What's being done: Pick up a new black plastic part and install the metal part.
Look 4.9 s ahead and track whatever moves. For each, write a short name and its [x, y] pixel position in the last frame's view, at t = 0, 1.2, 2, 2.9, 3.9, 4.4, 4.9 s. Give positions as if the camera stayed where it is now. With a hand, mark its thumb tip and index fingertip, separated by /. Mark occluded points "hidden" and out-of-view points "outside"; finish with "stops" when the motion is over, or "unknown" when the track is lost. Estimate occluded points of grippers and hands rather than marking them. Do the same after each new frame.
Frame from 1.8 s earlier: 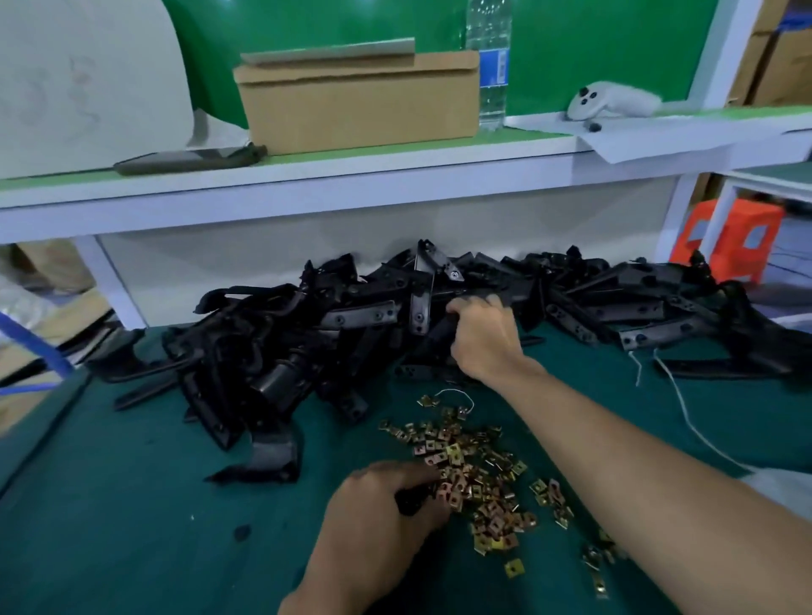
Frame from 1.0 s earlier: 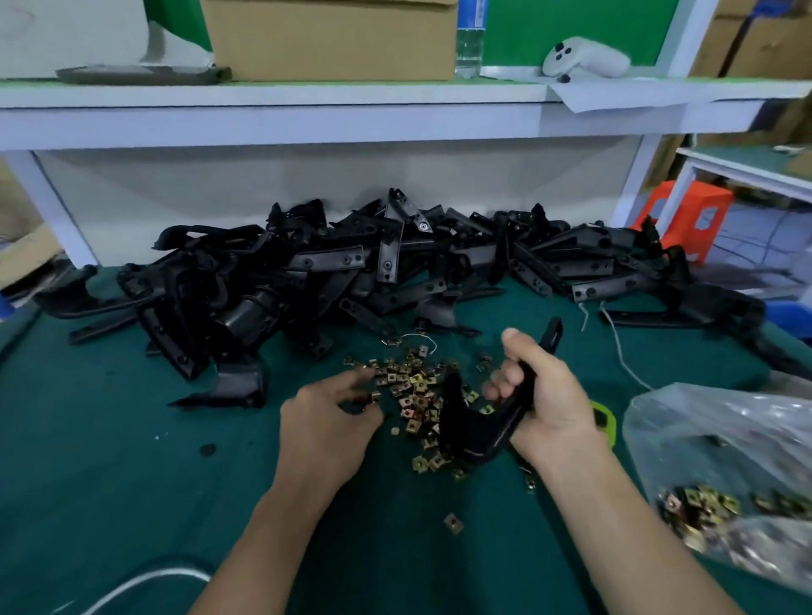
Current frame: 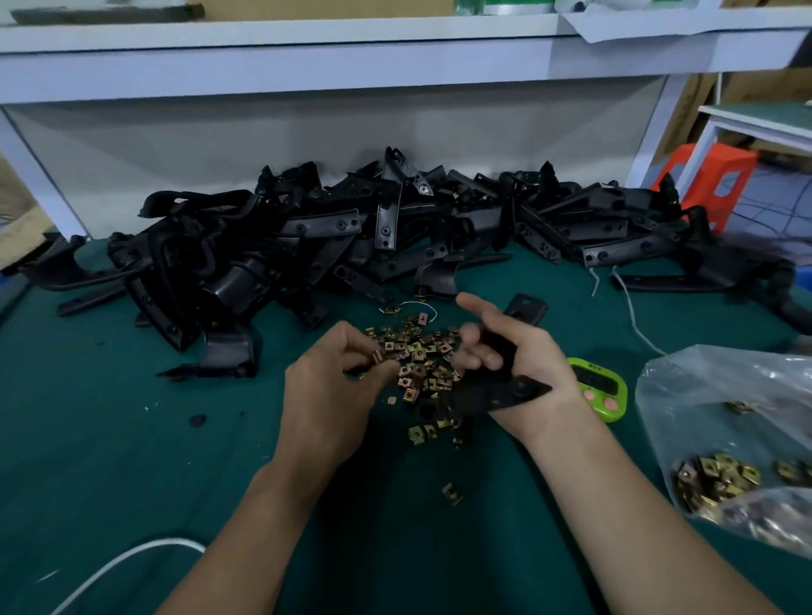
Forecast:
black plastic bracket: [492, 378] [478, 435] [473, 415] [519, 395] [513, 388] [503, 382] [492, 350]
brass metal clip: [378, 358] [419, 372] [409, 351] hidden hidden hidden hidden
brass metal clip: hidden hidden hidden hidden hidden [423, 386] [437, 400]
left hand: [396, 364]/[381, 363] [430, 383]/[415, 366] [391, 353]/[396, 343] [380, 378]/[407, 368] [421, 411]/[432, 404] [424, 393]/[416, 410] [434, 400]/[431, 394]
right hand: [468, 317]/[452, 302] [413, 384]/[405, 388] [418, 347]/[412, 374] [468, 333]/[452, 348] [477, 323]/[463, 339] [494, 302]/[474, 318] [519, 290]/[522, 281]

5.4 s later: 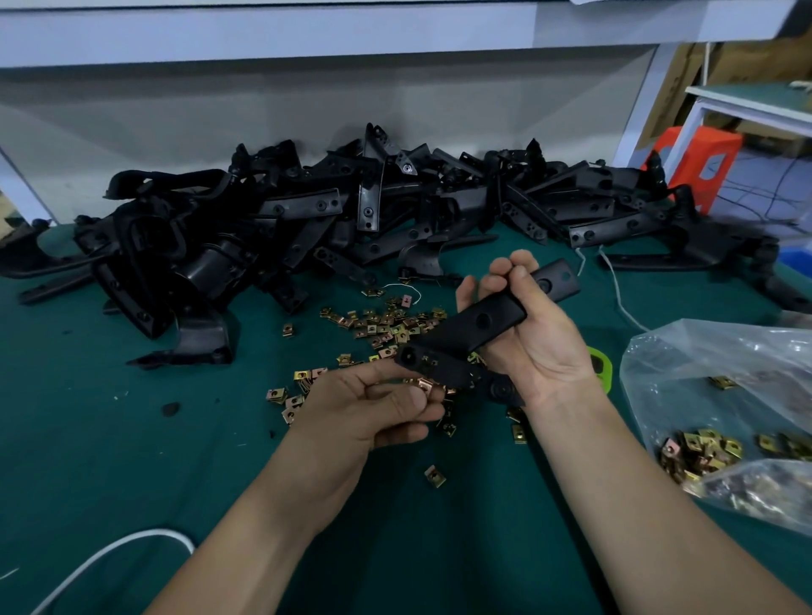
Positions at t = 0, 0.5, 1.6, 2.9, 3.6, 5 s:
black plastic bracket: [475, 332] [469, 333] [444, 302] [432, 326] stops
brass metal clip: [424, 385] [422, 379] [399, 368] [342, 333] [359, 347] [358, 345]
left hand: [425, 393]/[434, 378] [427, 383]/[432, 358] [392, 370]/[409, 366] [346, 347]/[339, 337] [365, 360]/[347, 327] [354, 355]/[356, 334]
right hand: [505, 268]/[515, 259] [502, 267]/[510, 259] [478, 271]/[444, 293] [452, 295]/[441, 294] [452, 297]/[445, 294] [456, 294]/[449, 291]

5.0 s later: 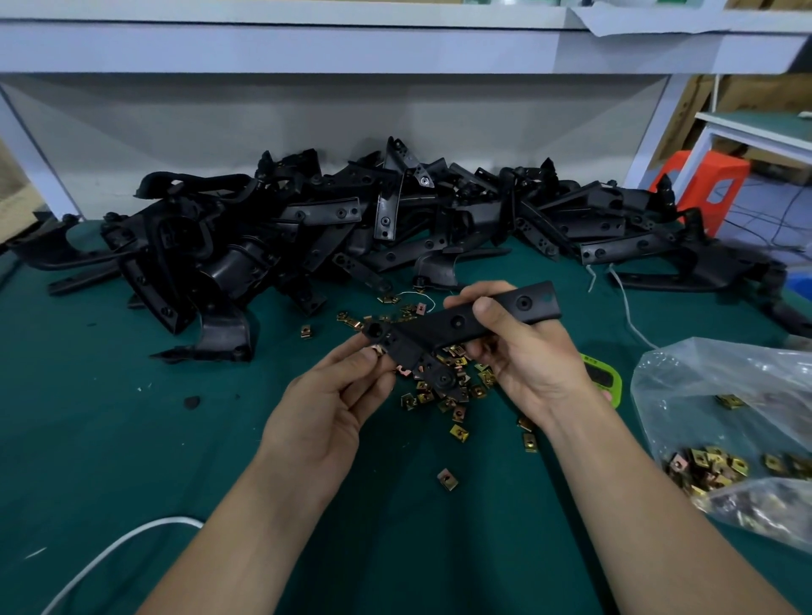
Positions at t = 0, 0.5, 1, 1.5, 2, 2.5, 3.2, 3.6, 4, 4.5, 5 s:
black plastic bracket: [450, 330] [449, 327] [446, 327] [448, 328] [438, 349] [378, 343] [452, 354] [430, 367] [423, 381] [461, 345] [467, 334]
brass metal clip: [378, 349] [376, 345] [372, 343] [379, 349] hidden hidden [443, 321] [417, 333] [410, 347] [452, 316] [465, 308]
brass metal clip: hidden hidden hidden hidden hidden hidden [424, 403] [398, 364] [392, 352] [406, 358] [413, 362]
left hand: [375, 357]/[375, 338] [373, 354]/[379, 335] [368, 351]/[372, 335] [378, 358]/[379, 342] [382, 354]/[392, 346] [348, 334]/[341, 294] [421, 398]/[424, 385] [395, 372]/[388, 363] [396, 358]/[394, 356] [402, 363]/[401, 340] [402, 374]/[414, 343]
right hand: [474, 304]/[468, 300] [476, 299]/[469, 297] [472, 301]/[466, 299] [468, 307]/[466, 303] [455, 322]/[453, 322] [400, 380]/[388, 291] [474, 356]/[463, 330] [407, 375]/[397, 351] [392, 390]/[400, 376] [404, 372]/[413, 361] [413, 374]/[422, 362]

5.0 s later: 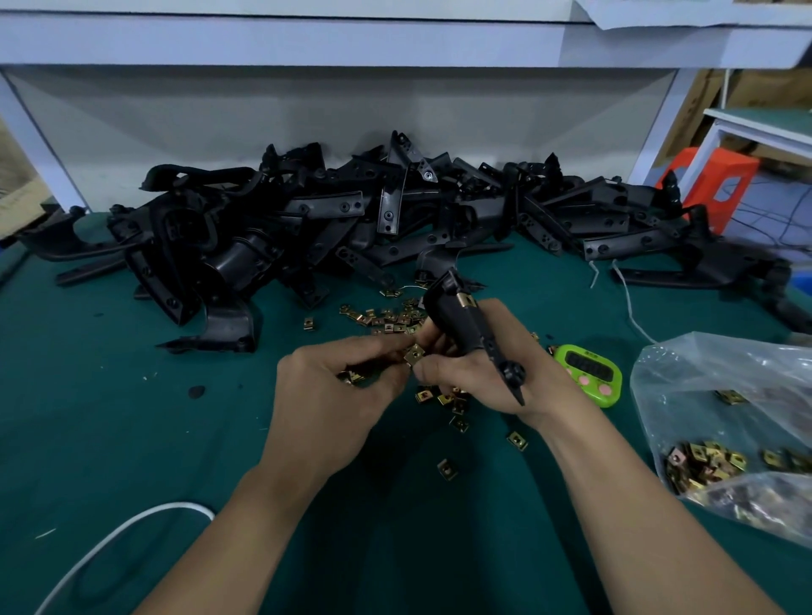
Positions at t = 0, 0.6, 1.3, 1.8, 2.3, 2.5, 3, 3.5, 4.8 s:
black plastic bracket: [467, 327] [464, 339] [450, 347] [454, 353] [453, 348] [451, 349] [444, 357] [431, 364] [428, 358]
brass metal clip: [466, 301] [455, 308] [440, 314] [441, 320] [441, 322] [440, 321] [432, 329] [416, 339] [417, 336]
brass metal clip: [414, 354] [422, 385] [417, 388] [375, 347] [412, 364] [429, 373] [429, 372] hidden [427, 379]
left hand: [402, 366]/[415, 335] [416, 393]/[429, 374] [407, 401]/[433, 368] [377, 364]/[389, 338] [414, 365]/[411, 338] [431, 380]/[429, 365] [437, 376]/[429, 364] [432, 384]/[436, 342] [424, 384]/[427, 343]
right hand: [414, 366]/[422, 354] [433, 398]/[441, 390] [428, 411]/[442, 416] [427, 417]/[435, 403] [465, 354]/[450, 328] [463, 358]/[449, 326] [461, 342]/[451, 339] [450, 350]/[435, 340] [472, 344]/[456, 341]

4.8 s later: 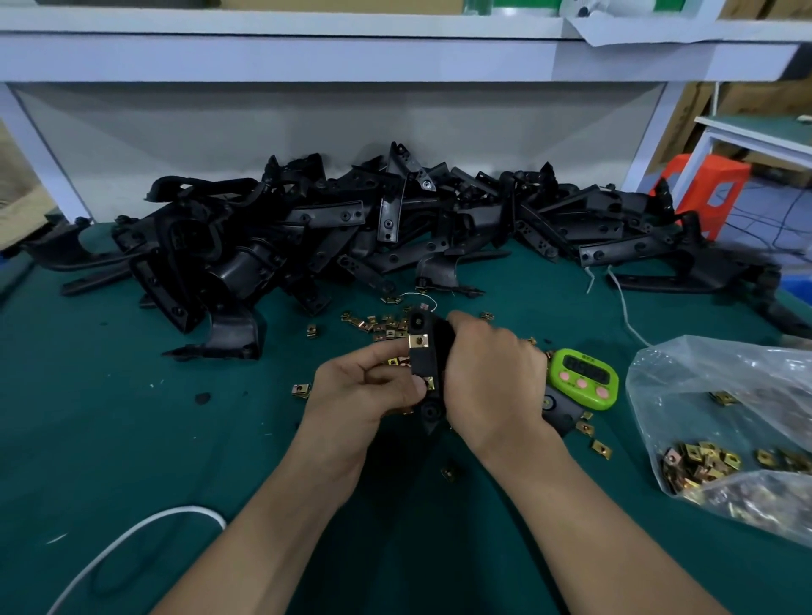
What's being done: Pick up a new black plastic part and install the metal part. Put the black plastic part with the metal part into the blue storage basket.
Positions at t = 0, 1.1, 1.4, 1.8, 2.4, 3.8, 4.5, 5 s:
black plastic bracket: [430, 363] outside outside hidden hidden hidden hidden hidden
brass metal clip: [419, 341] outside hidden hidden hidden hidden hidden hidden
black plastic bracket: hidden hidden hidden hidden hidden [359, 334] [435, 349] [442, 344]
left hand: [426, 388]/[429, 348] outside outside [657, 271]/[697, 248] [323, 345]/[293, 317] [318, 312]/[358, 311] [322, 347]/[326, 320] [364, 372]/[365, 370]
right hand: [472, 349]/[457, 346] outside outside [759, 270]/[731, 267] [390, 290]/[398, 240] [351, 390]/[374, 302] [449, 369]/[455, 355] [448, 354]/[453, 368]

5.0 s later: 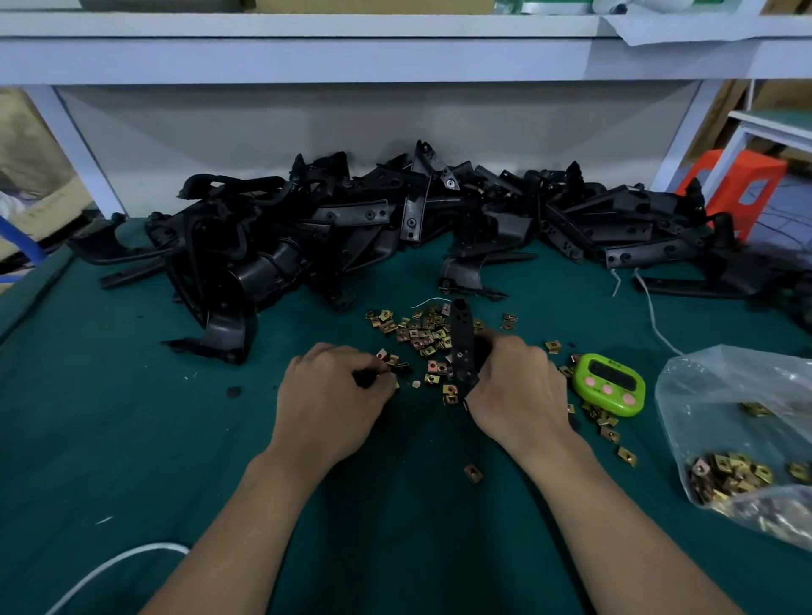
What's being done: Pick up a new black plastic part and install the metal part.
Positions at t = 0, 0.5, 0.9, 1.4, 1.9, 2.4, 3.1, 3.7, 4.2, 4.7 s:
black plastic bracket: [467, 346] [454, 357] [445, 379] [446, 370] [449, 370] [449, 374] [439, 384] [481, 358] [473, 357] [469, 359]
brass metal clip: hidden [402, 368] [414, 374] [406, 352] [420, 357] [424, 359] [452, 342] [470, 331] [464, 333] [460, 335]
left hand: [389, 371]/[390, 369] [394, 369]/[402, 369] [409, 378]/[418, 373] [406, 352]/[404, 353] [418, 361]/[423, 352] [423, 364]/[426, 358] [430, 361]/[422, 382] [370, 386]/[391, 381] [395, 371]/[403, 366] [401, 365]/[421, 344]
right hand: [472, 355]/[477, 370] [444, 368]/[440, 374] [421, 377]/[419, 388] [450, 392]/[444, 365] [462, 387]/[453, 354] [469, 380]/[460, 357] [474, 377]/[457, 370] [494, 368]/[496, 357] [487, 371]/[483, 355] [478, 374]/[473, 350]

